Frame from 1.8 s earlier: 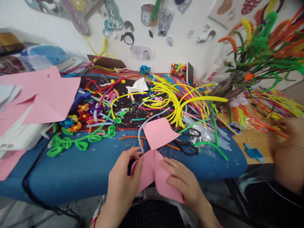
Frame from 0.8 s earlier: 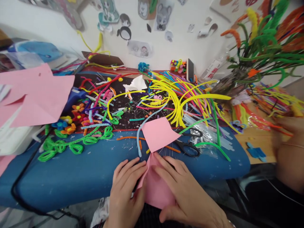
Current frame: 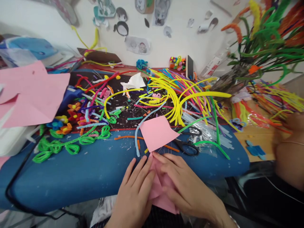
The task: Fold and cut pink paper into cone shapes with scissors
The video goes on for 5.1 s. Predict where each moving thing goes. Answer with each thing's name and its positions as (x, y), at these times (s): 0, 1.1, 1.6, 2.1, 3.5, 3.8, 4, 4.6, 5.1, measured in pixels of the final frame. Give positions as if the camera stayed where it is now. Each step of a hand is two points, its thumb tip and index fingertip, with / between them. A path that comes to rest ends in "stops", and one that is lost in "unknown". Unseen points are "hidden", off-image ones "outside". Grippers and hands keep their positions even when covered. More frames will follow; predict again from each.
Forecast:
pink paper piece with a slit: (159, 184) (164, 184) (167, 192) (155, 199) (167, 203) (176, 209) (172, 202) (168, 205) (169, 197)
left hand: (147, 184)/(156, 174) (145, 187)/(156, 167) (149, 194)/(153, 171) (141, 199)/(143, 165) (144, 181)/(148, 176) (157, 197)/(166, 188) (147, 184)/(157, 172) (144, 189)/(160, 188) (145, 202)/(160, 187)
right hand: (160, 188)/(154, 169) (185, 184)/(178, 182) unknown

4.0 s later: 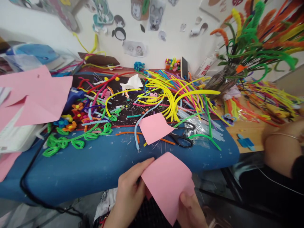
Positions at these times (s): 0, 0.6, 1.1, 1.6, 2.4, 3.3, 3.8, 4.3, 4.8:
pink paper piece with a slit: (168, 184) (165, 187) (166, 180) (168, 179) (174, 194) (177, 177) (177, 176) (166, 173) (156, 168)
left hand: (146, 171)/(155, 161) (144, 175)/(158, 174) (145, 184)/(157, 170) (130, 182)/(156, 187) (167, 180)/(156, 181) (158, 171)/(161, 175) (156, 183)/(161, 188) (151, 166)/(153, 164) (147, 159)/(146, 164)
right hand: (184, 195)/(167, 175) (179, 185)/(176, 184) (180, 178)/(171, 173) (182, 172)/(181, 178) (189, 198)/(175, 185) (175, 174)/(176, 168) (177, 173)/(175, 167) (182, 180)/(167, 176) (171, 185)/(163, 179)

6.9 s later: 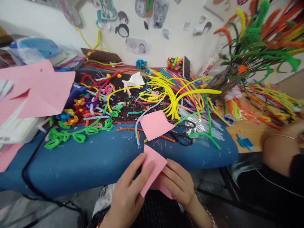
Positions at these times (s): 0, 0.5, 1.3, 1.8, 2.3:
pink paper piece with a slit: (155, 168) (159, 176) (169, 182) (171, 187) (168, 194)
left hand: (137, 179)/(152, 165) (160, 186)/(170, 169) (174, 201)/(150, 192) (153, 168)/(150, 193) (154, 162)/(154, 189)
right hand: (165, 179)/(160, 178) (167, 195)/(162, 196) unknown

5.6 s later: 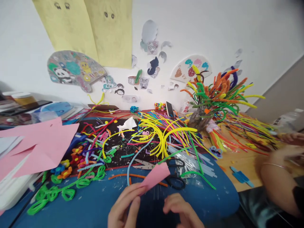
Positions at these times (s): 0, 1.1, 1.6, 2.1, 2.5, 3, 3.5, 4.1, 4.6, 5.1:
small pink paper square: (156, 176) (140, 187) (151, 181) (153, 187) (154, 185) (153, 183) (148, 185) (151, 193) (153, 194) (152, 195)
left hand: (139, 195)/(144, 191) (135, 180)/(136, 177) (137, 190)/(146, 180) (144, 195)/(146, 188) (136, 194)/(149, 184) (141, 199)/(153, 191) (135, 190)/(137, 186) (135, 192)/(142, 185) (138, 196)/(144, 192) (139, 198)/(150, 190)
right hand: (175, 227)/(169, 211) (151, 195)/(159, 170) (158, 183)/(158, 180) (166, 181)/(167, 179) (163, 191)/(162, 180) (162, 195)/(160, 174) (161, 192)/(160, 178) (160, 195)/(176, 171) (163, 191)/(165, 187) (164, 198)/(158, 188)

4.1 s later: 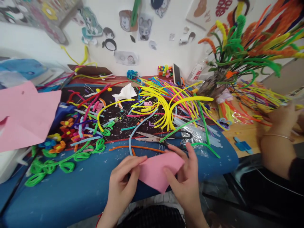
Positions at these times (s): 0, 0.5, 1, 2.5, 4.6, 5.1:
small pink paper square: (159, 170) (161, 169) (161, 172) (160, 169) (168, 174) (180, 144)
large pink paper sheet with a slit: (28, 120) (28, 120) (28, 120) (28, 120) outside (65, 137)
left hand: (140, 165)/(147, 159) (142, 168)/(150, 165) (144, 171)/(156, 163) (143, 173)/(156, 167) (33, 142)/(37, 135) unknown
right hand: (167, 168)/(186, 144) (170, 163)/(170, 159) (171, 170)/(165, 162) (170, 170)/(166, 158) (173, 159)/(173, 148) (183, 152)/(204, 139)

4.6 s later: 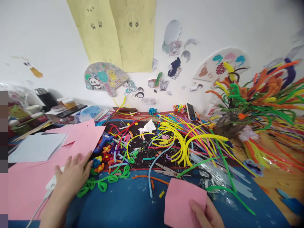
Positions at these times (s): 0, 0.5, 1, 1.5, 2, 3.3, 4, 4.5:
small pink paper square: (184, 204) (192, 179) (192, 179) (192, 179) (192, 179) (192, 179) (192, 179) hidden
large pink paper sheet with a slit: (80, 144) (111, 159) (175, 189) (180, 191) (185, 192) (174, 204) (178, 208) (187, 205)
right hand: (191, 197)/(191, 186) (202, 192)/(224, 182) (213, 199)/(221, 175) (209, 201)/(209, 190) (202, 205)/(195, 183) unknown

